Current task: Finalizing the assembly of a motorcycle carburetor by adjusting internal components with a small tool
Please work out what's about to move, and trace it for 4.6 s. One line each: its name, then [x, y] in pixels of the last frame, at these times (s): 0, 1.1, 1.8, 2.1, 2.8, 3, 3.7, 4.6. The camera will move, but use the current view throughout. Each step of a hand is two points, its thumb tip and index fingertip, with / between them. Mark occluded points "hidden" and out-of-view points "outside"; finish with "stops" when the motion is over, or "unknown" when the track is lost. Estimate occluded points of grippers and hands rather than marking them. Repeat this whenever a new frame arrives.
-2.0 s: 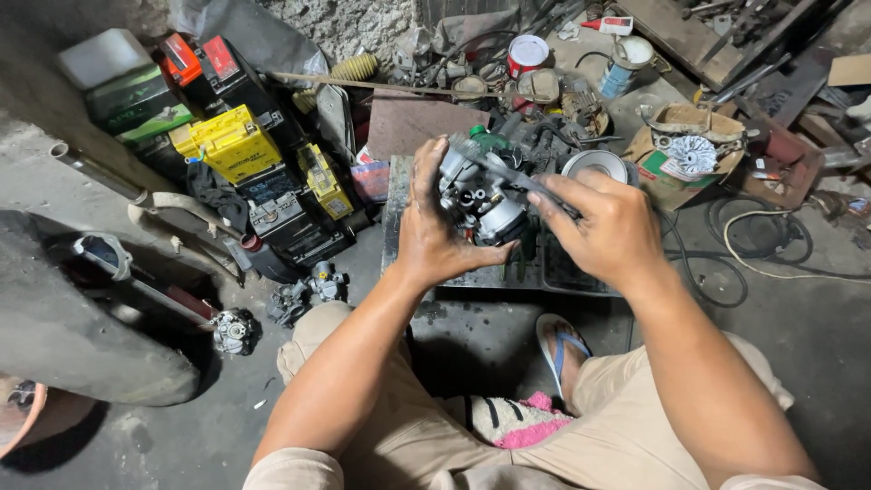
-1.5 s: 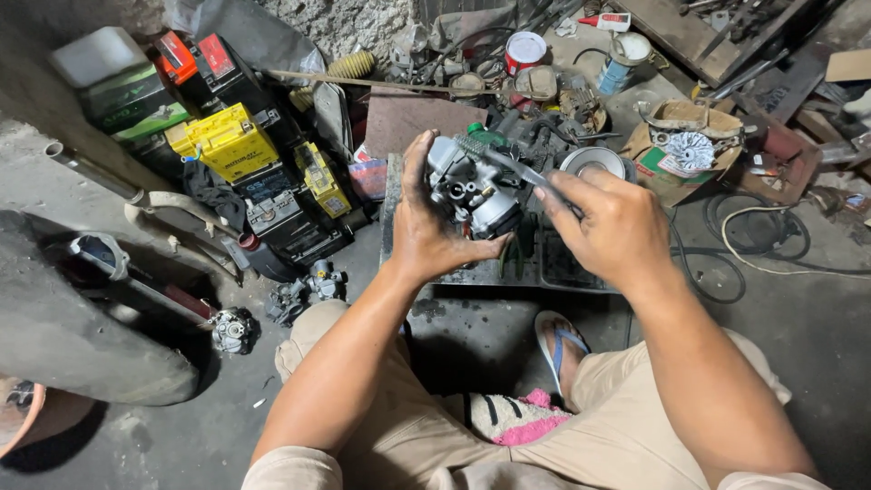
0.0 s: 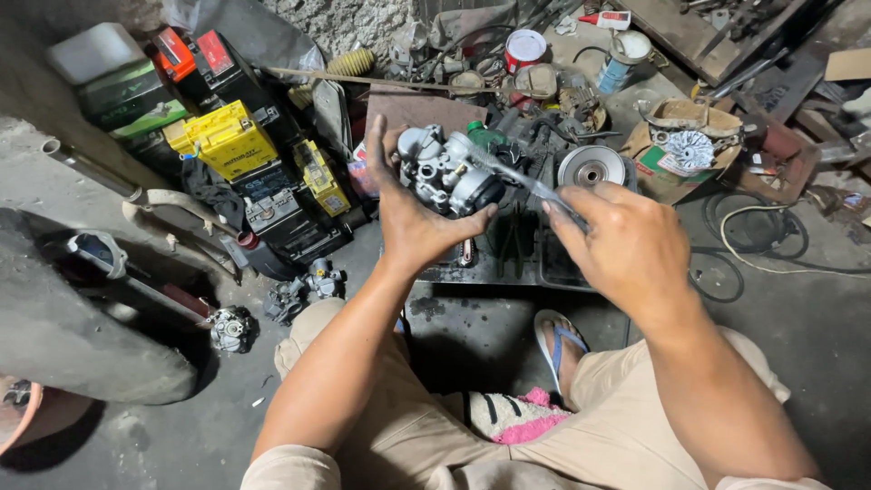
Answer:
silver carburetor with black cap: [445, 173] [459, 183] [458, 178] [449, 175] [433, 170] [433, 175] [437, 173] [487, 185]
gray and green toothbrush: [524, 180] [542, 189] [537, 185] [533, 184] [517, 181] [509, 178] [520, 166] [512, 157]
left hand: [488, 209]/[366, 120] [499, 228]/[397, 128] [499, 226]/[392, 127] [494, 214]/[375, 121] [413, 155]/[382, 141] [390, 144]/[431, 145] [368, 144]/[447, 148] [526, 245]/[447, 143]
right hand: [551, 211]/[560, 196] [563, 210]/[572, 193] [558, 211]/[563, 192] [557, 213]/[558, 194] [533, 203]/[535, 187] [525, 200]/[526, 189] [510, 203]/[517, 180] [520, 186]/[522, 185]

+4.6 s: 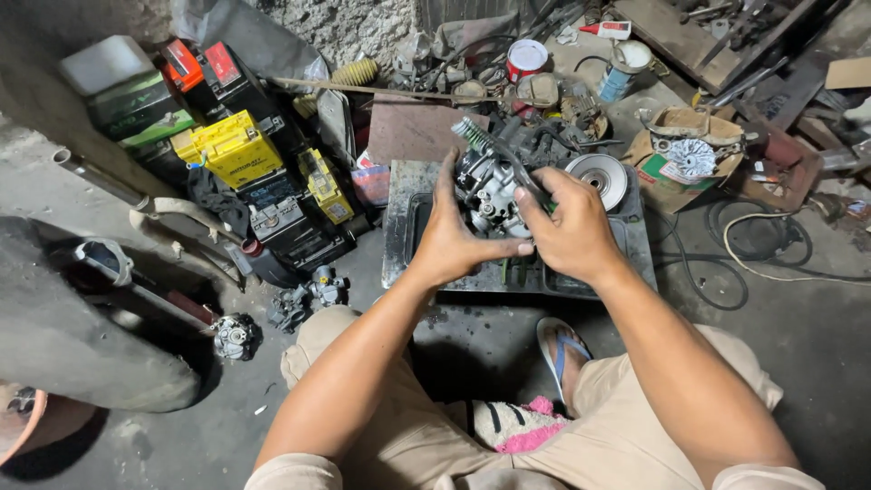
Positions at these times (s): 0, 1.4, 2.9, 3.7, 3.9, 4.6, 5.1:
silver carburetor with black cap: [490, 195] [478, 184] [435, 178] [458, 186] [458, 188] [465, 191] [471, 195]
gray and green toothbrush: [514, 167] [490, 160] [527, 160] [524, 196] [526, 193] [529, 195] [514, 196]
left hand: [530, 254]/[450, 153] [521, 228]/[443, 153] [480, 224]/[390, 131] [497, 233]/[417, 138] [497, 232]/[416, 140] [501, 236]/[425, 143] [507, 240]/[436, 148]
right hand: [522, 195]/[525, 194] [494, 188]/[494, 184] [549, 166]/[555, 183] [537, 204]/[550, 201] [540, 206]/[554, 201] [542, 209]/[553, 205] [528, 204]/[539, 198]

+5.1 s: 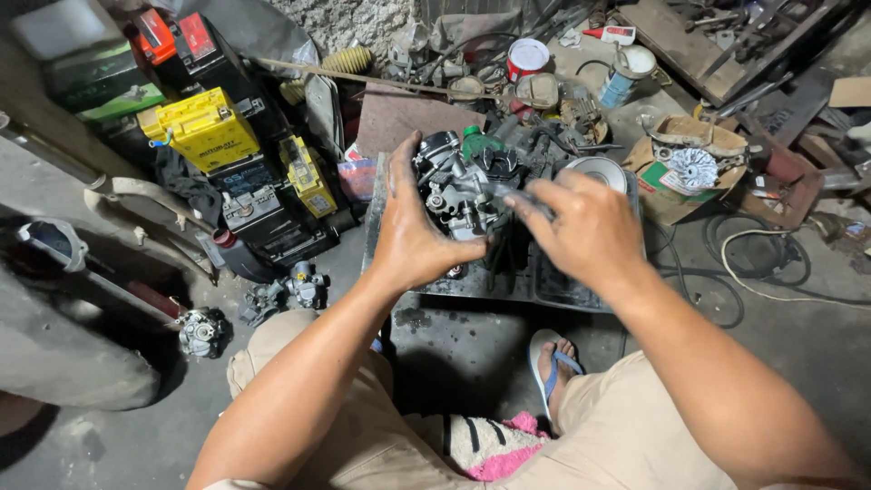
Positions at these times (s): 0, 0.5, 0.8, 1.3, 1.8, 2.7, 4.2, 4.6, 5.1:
silver carburetor with black cap: [453, 188] [454, 188] [463, 195] [456, 191] [453, 184] [411, 178] [393, 165] [393, 166] [406, 169]
gray and green toothbrush: [502, 192] [537, 162] [530, 162] [538, 161] [525, 160] [504, 162] [492, 189] [504, 169] [498, 180]
left hand: [491, 241]/[416, 132] [487, 245]/[418, 133] [488, 255]/[433, 140] [483, 252]/[435, 144] [462, 237]/[436, 149] [367, 182]/[409, 143] [328, 166]/[389, 150] [333, 164]/[396, 152] [347, 165]/[410, 158]
right hand: [518, 201]/[530, 196] [549, 175]/[570, 164] [545, 176]/[564, 168] [549, 176]/[569, 167] [536, 178]/[553, 170] [526, 183]/[533, 184] [495, 198]/[502, 204] [513, 185]/[520, 193] [512, 191]/[515, 184]

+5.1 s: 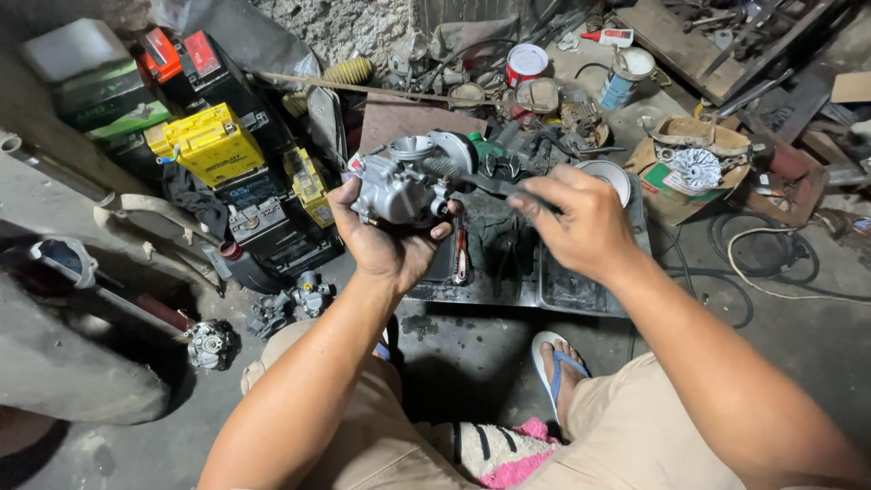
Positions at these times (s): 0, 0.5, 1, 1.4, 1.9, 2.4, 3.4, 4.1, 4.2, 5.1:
silver carburetor with black cap: [411, 180] [417, 182] [418, 176] [419, 173] [423, 170] [435, 172] [438, 178] [417, 178] [415, 181] [405, 180]
gray and green toothbrush: [502, 188] [495, 192] [508, 185] [518, 180] [519, 182] [534, 180] [530, 165] [514, 186] [511, 186] [509, 191]
left hand: [353, 177]/[415, 169] [359, 170]/[416, 168] [391, 184]/[412, 165] [408, 187]/[377, 154] [458, 214]/[354, 126] [472, 233]/[366, 112] [419, 209]/[418, 149] [368, 184]/[415, 158] [362, 186]/[413, 162] [350, 186]/[414, 172]
right hand: [517, 199]/[520, 192] [511, 201]/[513, 198] [522, 195]/[526, 196] [531, 190]/[540, 187] [532, 196]/[547, 190] [546, 198]/[569, 189] [547, 184]/[547, 174] [535, 201]/[530, 191] [531, 202]/[526, 193] [520, 205]/[521, 194]

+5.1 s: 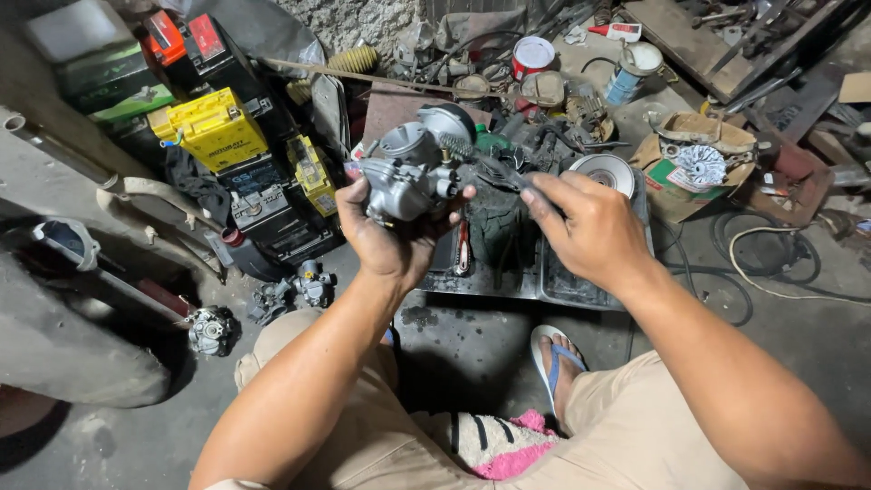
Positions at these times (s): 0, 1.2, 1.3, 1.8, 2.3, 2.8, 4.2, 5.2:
silver carburetor with black cap: [412, 165] [421, 162] [423, 163] [419, 158] [420, 161] [422, 168] [430, 155] [434, 158]
gray and green toothbrush: [516, 178] [518, 180] [515, 180] [506, 181] [524, 173] [515, 190] [544, 162] [513, 199]
left hand: [357, 169]/[421, 157] [364, 170]/[435, 169] [366, 172]/[438, 173] [355, 172]/[423, 172] [363, 171]/[429, 171] [371, 167]/[423, 167] [372, 158]/[438, 155] [367, 148]/[422, 148]
right hand: [527, 193]/[528, 182] [538, 200]/[536, 189] [536, 201]/[533, 192] [526, 206]/[519, 192] [547, 197]/[544, 182] [529, 217]/[532, 210] [563, 184]/[558, 183] [525, 225]/[528, 214]

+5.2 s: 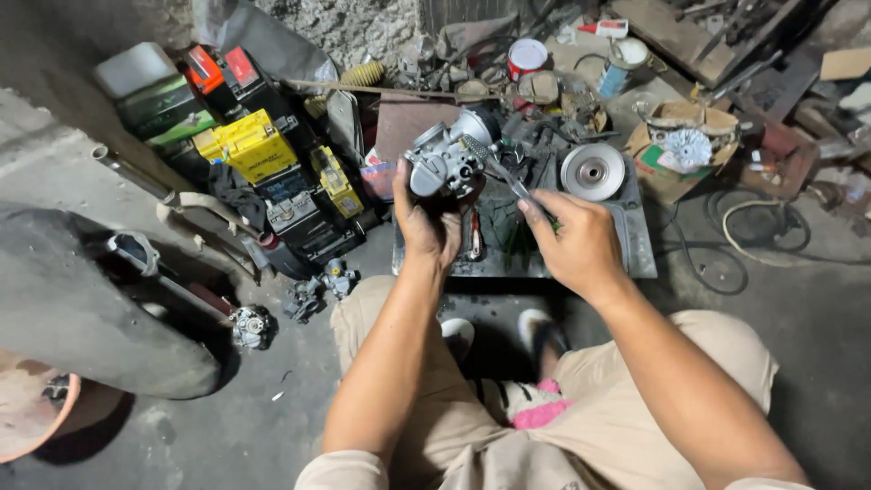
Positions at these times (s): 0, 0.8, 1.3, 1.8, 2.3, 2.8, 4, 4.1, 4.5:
silver carburetor with black cap: [449, 155] [423, 156] stops
gray and green toothbrush: [514, 184] [483, 191] [480, 196] [485, 182] [479, 190] [486, 239] [477, 208] [476, 207] [490, 200]
left hand: [396, 151]/[438, 148] [398, 153]/[409, 157] [402, 166]/[406, 172] [408, 158]/[406, 170] [380, 163]/[406, 173] [387, 161]/[398, 172] [402, 160]/[408, 169] [402, 158]/[408, 167] [396, 164]/[410, 174]
right hand: [526, 204]/[527, 196] [491, 200]/[493, 195] [485, 208]/[487, 203] [489, 197]/[494, 190] [484, 205]/[489, 200] [495, 256]/[497, 248] [489, 227]/[486, 219] [487, 229]/[486, 219] [501, 216]/[500, 208]

